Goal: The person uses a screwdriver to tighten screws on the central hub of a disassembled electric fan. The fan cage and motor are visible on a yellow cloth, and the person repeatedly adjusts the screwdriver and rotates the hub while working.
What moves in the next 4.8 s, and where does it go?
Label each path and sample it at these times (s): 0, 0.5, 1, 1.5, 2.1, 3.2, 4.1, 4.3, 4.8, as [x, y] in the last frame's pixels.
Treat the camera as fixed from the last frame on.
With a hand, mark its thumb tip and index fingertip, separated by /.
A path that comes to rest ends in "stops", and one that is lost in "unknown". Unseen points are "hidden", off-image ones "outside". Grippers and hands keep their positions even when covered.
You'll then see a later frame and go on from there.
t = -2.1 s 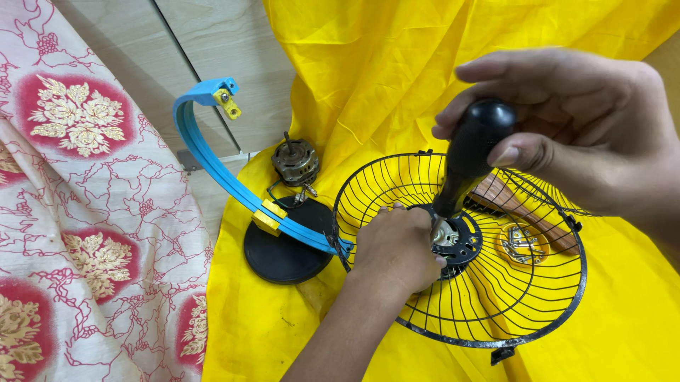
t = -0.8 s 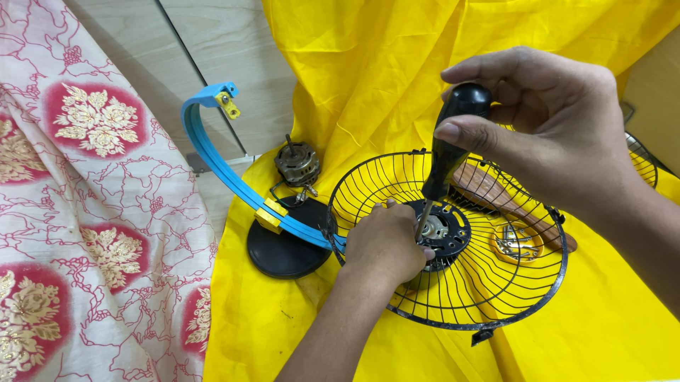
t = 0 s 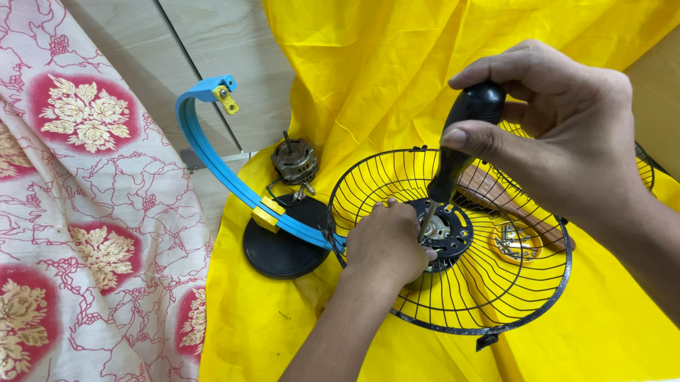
black-handled screwdriver: [458, 151] [453, 159] [452, 156] [438, 173] [450, 160] [448, 157] [452, 154] [439, 162] [444, 159]
left hand: [435, 260]/[411, 240] [434, 260]/[409, 230] [433, 260]/[410, 234] [432, 258]/[413, 232] [433, 263]/[410, 236] [425, 260]/[410, 236] [426, 259]/[414, 237] [426, 260]/[416, 234] [445, 285]/[415, 221]
right hand: [451, 132]/[457, 78] [471, 147]/[452, 108] [459, 142]/[458, 93] [468, 166]/[439, 130] [455, 144]/[445, 104] [467, 140]/[453, 96] [478, 125]/[467, 91] [469, 142]/[450, 113] [445, 162]/[449, 122]

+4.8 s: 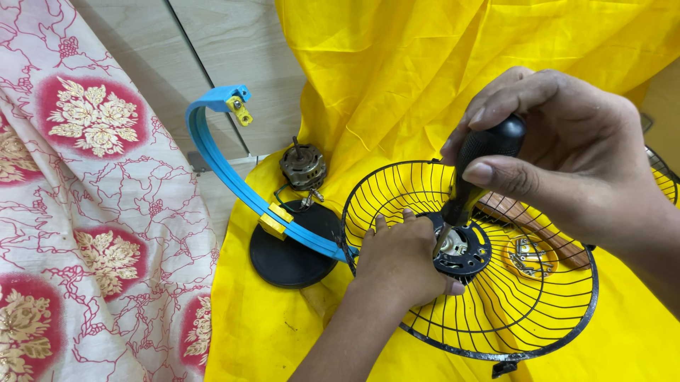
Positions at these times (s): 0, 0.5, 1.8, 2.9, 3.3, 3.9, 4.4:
black-handled screwdriver: [476, 170] [484, 185] [474, 183] [502, 180] [500, 174] [488, 186] [506, 195]
left hand: [461, 295]/[430, 227] [462, 302]/[426, 233] [463, 296]/[425, 217] [461, 296]/[420, 219] [462, 294]/[426, 211] [462, 291]/[421, 212] [461, 282]/[424, 206]
right hand: [477, 172]/[484, 131] [487, 173]/[502, 137] [484, 163]/[507, 129] [511, 121]/[512, 143] [537, 143]/[508, 139] [512, 140]/[487, 145] [503, 149]/[505, 185]

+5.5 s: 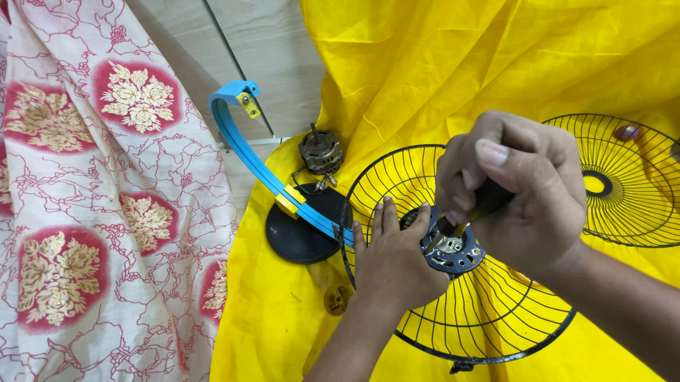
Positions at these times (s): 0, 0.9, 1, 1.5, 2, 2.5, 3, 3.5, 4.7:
black-handled screwdriver: [489, 199] [433, 191] [438, 189] [453, 185] [442, 181] [448, 189] [440, 199] [442, 180] [443, 200]
left hand: [446, 271]/[423, 201] [439, 274]/[406, 207] [440, 278]/[404, 210] [452, 287]/[411, 208] [454, 287]/[410, 206] [454, 285]/[409, 206] [451, 287]/[412, 208] [452, 285]/[410, 208] [455, 283]/[412, 208]
right hand: [491, 157]/[488, 186] [481, 167]/[441, 169] [485, 151]/[443, 168] [456, 132]/[462, 169] [450, 133]/[465, 138] [466, 125]/[467, 178] [458, 152]/[469, 192] [487, 117]/[459, 152] [469, 161]/[451, 179]

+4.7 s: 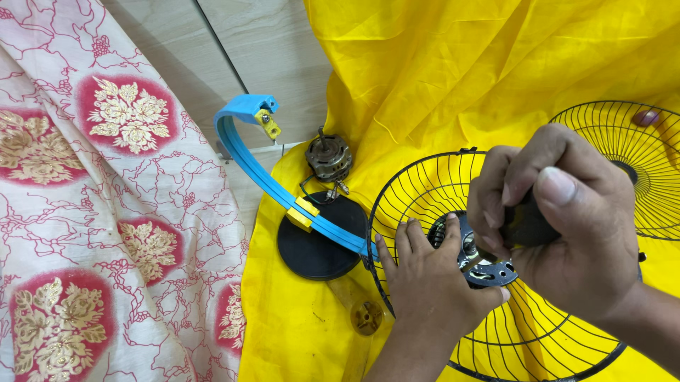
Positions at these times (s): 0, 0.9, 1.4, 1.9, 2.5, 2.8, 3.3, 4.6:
black-handled screwdriver: [518, 225] [534, 232] [534, 237] [514, 222] [535, 222] [512, 212] [540, 201] [534, 215]
right hand: [557, 183]/[523, 198] [595, 186]/[530, 212] [620, 196]/[517, 224] [536, 221]/[509, 193] [542, 193]/[525, 224] [521, 191]/[513, 168] [591, 146]/[536, 189] [577, 171]/[532, 200]

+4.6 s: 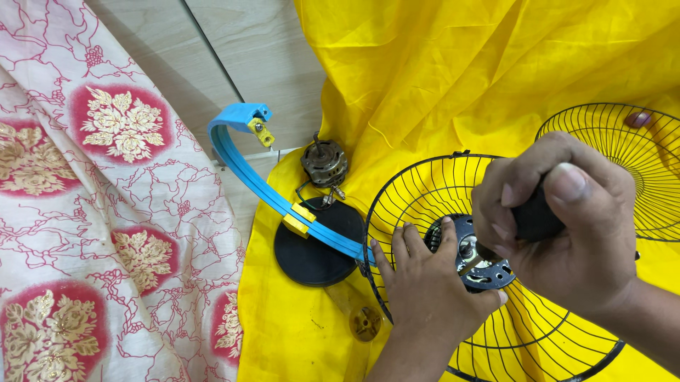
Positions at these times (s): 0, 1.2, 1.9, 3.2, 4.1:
black-handled screwdriver: [527, 221] [516, 223] [507, 231] [546, 215] [516, 218]
left hand: [502, 298]/[441, 220] [499, 297]/[441, 219] [503, 300]/[451, 237] [497, 301]/[441, 219] [501, 300]/[443, 216]
right hand: [568, 177]/[524, 206] [561, 180]/[503, 201] [527, 215]/[523, 262] [583, 160]/[541, 228] [507, 249]/[520, 188]

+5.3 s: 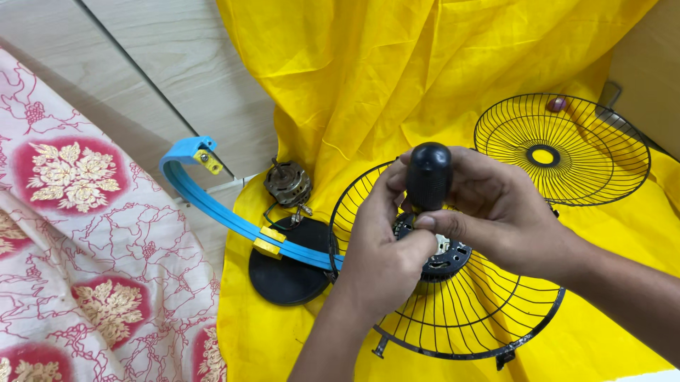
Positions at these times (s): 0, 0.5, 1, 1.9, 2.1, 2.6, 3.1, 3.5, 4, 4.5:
black-handled screwdriver: [425, 189] [421, 199] [416, 185] [449, 179] [446, 174] [445, 180] [445, 199] [440, 206] [442, 207] [445, 214]
left hand: [426, 237]/[424, 164] [451, 192]/[453, 158] [437, 151]/[419, 121] [466, 137]/[445, 110] [462, 131]/[439, 105] [464, 133]/[444, 111] [465, 156]/[445, 130] [456, 163]/[436, 134] [441, 161]/[461, 128] [456, 172]/[467, 139]
right hand: [431, 223]/[413, 157] [431, 235]/[414, 200] [426, 250]/[418, 228] [435, 250]/[434, 233] [441, 245]/[434, 230] [441, 248]/[432, 239] [436, 256]/[433, 244] [432, 267]/[430, 252] [431, 271]/[429, 252] [428, 271]/[430, 256]

